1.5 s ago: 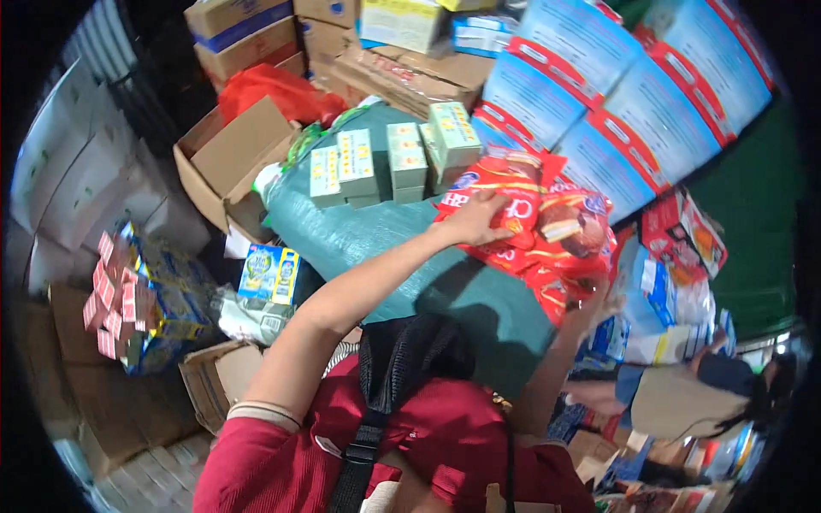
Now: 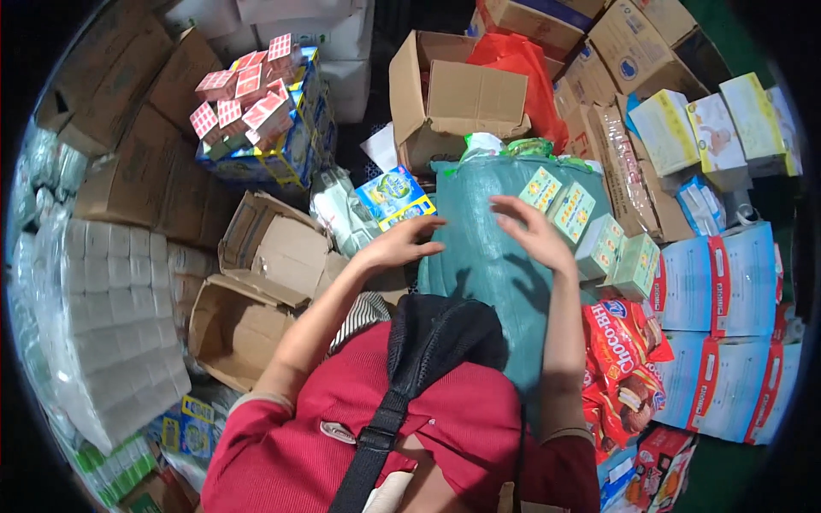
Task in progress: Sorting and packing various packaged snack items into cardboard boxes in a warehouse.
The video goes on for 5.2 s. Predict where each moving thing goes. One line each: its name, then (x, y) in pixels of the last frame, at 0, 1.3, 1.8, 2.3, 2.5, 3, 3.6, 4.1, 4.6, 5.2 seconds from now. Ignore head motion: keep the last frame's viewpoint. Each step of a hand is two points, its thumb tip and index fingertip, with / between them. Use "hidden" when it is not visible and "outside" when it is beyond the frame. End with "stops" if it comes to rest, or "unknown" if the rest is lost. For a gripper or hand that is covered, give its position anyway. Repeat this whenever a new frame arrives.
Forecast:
open brown cardboard box: (455, 103) (460, 82) (470, 103) (473, 108) (473, 106) (470, 104) (472, 99) (473, 90) stops
clear plastic bag of tissue packs: hidden (431, 111) (431, 111) (424, 130) (430, 125) (431, 159) (460, 90) (496, 111) (489, 103) (492, 99)
white tissue pack with colorful dots: hidden hidden hidden hidden hidden (447, 91) (447, 91) (447, 91) (447, 91) (406, 120)
left hand: (447, 250)/(450, 224) (404, 120)/(404, 116) (447, 110)/(450, 113) (425, 107)/(414, 104) (440, 116)/(433, 114) (429, 157)/(430, 157) (460, 91)/(458, 91) (466, 101)/(463, 104) (390, 152)/(392, 134) (391, 143)/(390, 138)
right hand: (503, 221)/(496, 202) (465, 92)/(470, 87) (479, 146)/(480, 144) (480, 132)/(479, 137) (481, 126)/(480, 133) (477, 128)/(474, 133) (471, 111)/(485, 107) (502, 125)/(503, 126) (495, 120)/(494, 123) (498, 113)/(492, 113)

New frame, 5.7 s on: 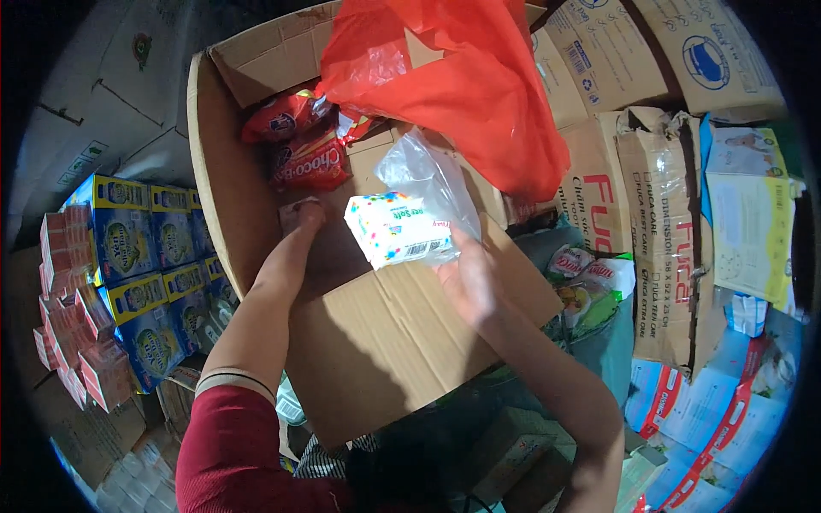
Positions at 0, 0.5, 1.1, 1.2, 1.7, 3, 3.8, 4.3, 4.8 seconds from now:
clear plastic bag of tissue packs: (430, 180) (461, 178) (419, 173) (401, 174) (208, 162) outside outside outside (213, 503)
white tissue pack with colorful dots: (398, 228) (429, 222) (299, 193) (288, 195) (159, 268) (177, 512) outside outside hidden
white tissue pack with colorful dots: (299, 214) (262, 337) stops
left hand: (323, 212)/(319, 208) (340, 193)/(337, 193) (258, 176)/(260, 173) (238, 181)/(247, 178) (114, 266)/(155, 233) (151, 512)/(151, 493) outside outside (210, 484)/(189, 463)
right hand: (453, 223)/(440, 209) (449, 205)/(440, 200) (454, 177)/(446, 170) (453, 169)/(442, 160) (389, 58)/(281, 56) unknown

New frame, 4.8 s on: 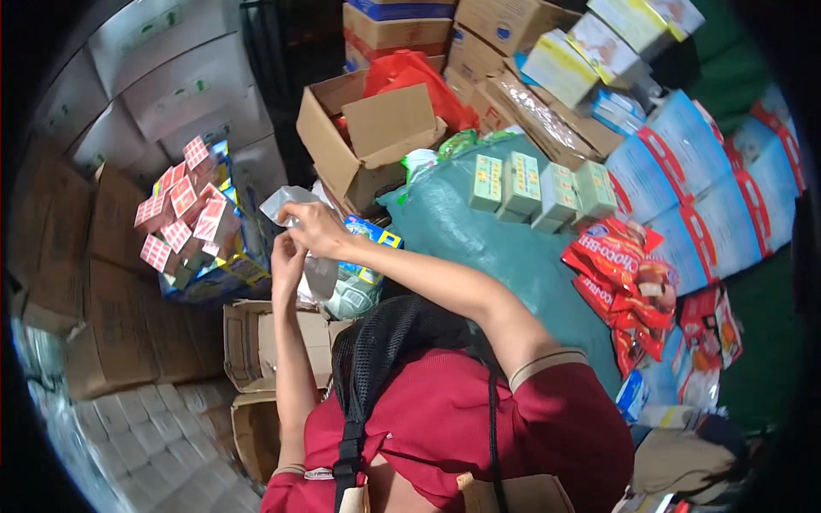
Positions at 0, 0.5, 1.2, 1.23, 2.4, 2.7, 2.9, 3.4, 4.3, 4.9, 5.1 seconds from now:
open brown cardboard box: (368, 135) (368, 135) (368, 135) (368, 135) (374, 108) (386, 118) (381, 121) (386, 137) (374, 128) stops
clear plastic bag of tissue packs: (308, 250) (310, 261) (324, 268) (324, 267) (306, 232) (323, 216) (341, 185) (356, 175) (348, 180) stops
white tissue pack with colorful dots: (373, 127) (373, 127) (373, 127) (373, 127) (373, 127) (373, 127) (373, 127) (373, 153) (374, 174) (373, 176) (373, 167)
left hand: (309, 242)/(293, 234) (282, 255)/(283, 265) (303, 265)/(274, 239) (300, 262)/(268, 239) (293, 235)/(297, 239) (313, 209)/(307, 210) (341, 185)/(325, 173) (399, 179)/(393, 165) (389, 183)/(386, 167) stops
right hand: (297, 224)/(289, 216) (301, 232)/(292, 200) (302, 243)/(289, 243) (302, 243)/(289, 244) (362, 108)/(377, 117) (397, 159)/(410, 162) (398, 171)/(409, 172) (372, 171)/(377, 173) (363, 192)/(361, 187) (359, 189)/(358, 184) (361, 181)/(361, 181)

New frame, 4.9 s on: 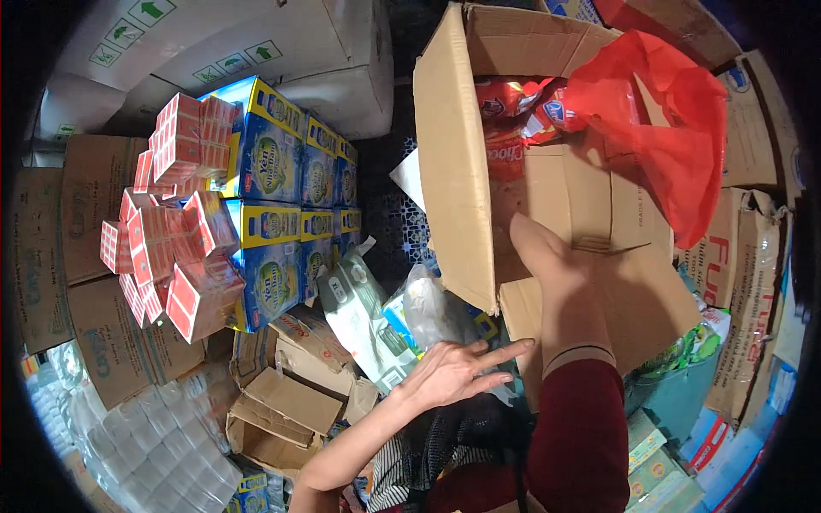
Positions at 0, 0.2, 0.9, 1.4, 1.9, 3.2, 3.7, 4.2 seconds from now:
clear plastic bag of tissue packs: (436, 312) (445, 316) (403, 411) outside outside outside outside outside
white tissue pack with colorful dots: (511, 205) (517, 195) (543, 155) hidden hidden hidden outside outside
left hand: (507, 380)/(525, 341) (510, 381)/(531, 345) (411, 416)/(403, 354) unknown
right hand: (481, 195)/(484, 181) (490, 192)/(491, 183) (598, 172)/(591, 136) unknown

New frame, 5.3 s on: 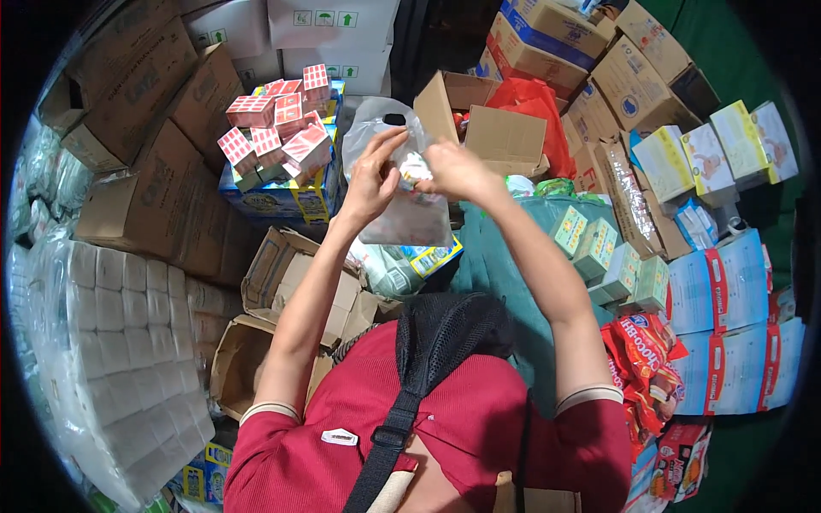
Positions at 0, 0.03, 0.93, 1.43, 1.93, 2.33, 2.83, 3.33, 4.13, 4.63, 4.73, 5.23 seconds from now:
clear plastic bag of tissue packs: (400, 186) (400, 187) (388, 163) (393, 158) (395, 158) (392, 176) (486, 167) (623, 176) (625, 237) (627, 220) stops
left hand: (392, 167)/(405, 136) (392, 166)/(406, 135) (399, 147)/(409, 116) (389, 128)/(379, 96) (317, 197)/(332, 186) (308, 204)/(330, 192) (383, 174)/(402, 166) (582, 148)/(584, 160) (607, 228)/(602, 218) (570, 159)/(573, 168) (543, 145)/(553, 152) (388, 139)/(395, 150)
right hand: (420, 187)/(433, 168) (421, 185)/(434, 167) (424, 163)/(452, 130) (411, 162)/(412, 148) (412, 148)/(404, 138) (412, 178)/(419, 161) (509, 160)/(508, 155) (631, 176)/(633, 179) (630, 262)/(642, 250) (601, 166)/(605, 156) (566, 148)/(572, 129) (410, 164)/(416, 141)

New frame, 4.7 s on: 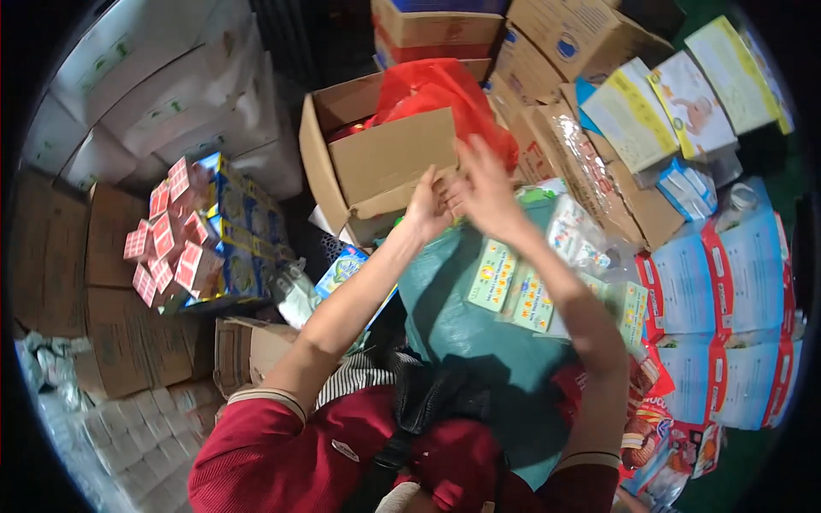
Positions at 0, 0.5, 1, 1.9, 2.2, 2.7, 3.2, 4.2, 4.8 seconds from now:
open brown cardboard box: (382, 156) (382, 156) (382, 156) (382, 139) (384, 135) (395, 132) (392, 130) (377, 132) (399, 133)
red plastic gift bag: (443, 97) (443, 97) (443, 97) (449, 103) (455, 82) (474, 80) (505, 95) (483, 81) (483, 81)
left hand: (429, 171)/(451, 172) (233, 262)/(255, 255) (261, 272)/(267, 262) (362, 194)/(362, 179) (359, 192)/(360, 179) (362, 193)/(362, 180) (360, 191)/(361, 178) (353, 160)/(359, 149) (347, 156)/(344, 153)
right hand: (449, 184)/(456, 146) (267, 276)/(267, 241) (343, 205)/(353, 178) (418, 110)/(418, 109) (476, 85)/(483, 85) (500, 81)/(507, 84) (566, 87)/(571, 89) (422, 157)/(430, 163) (430, 170)/(437, 173)

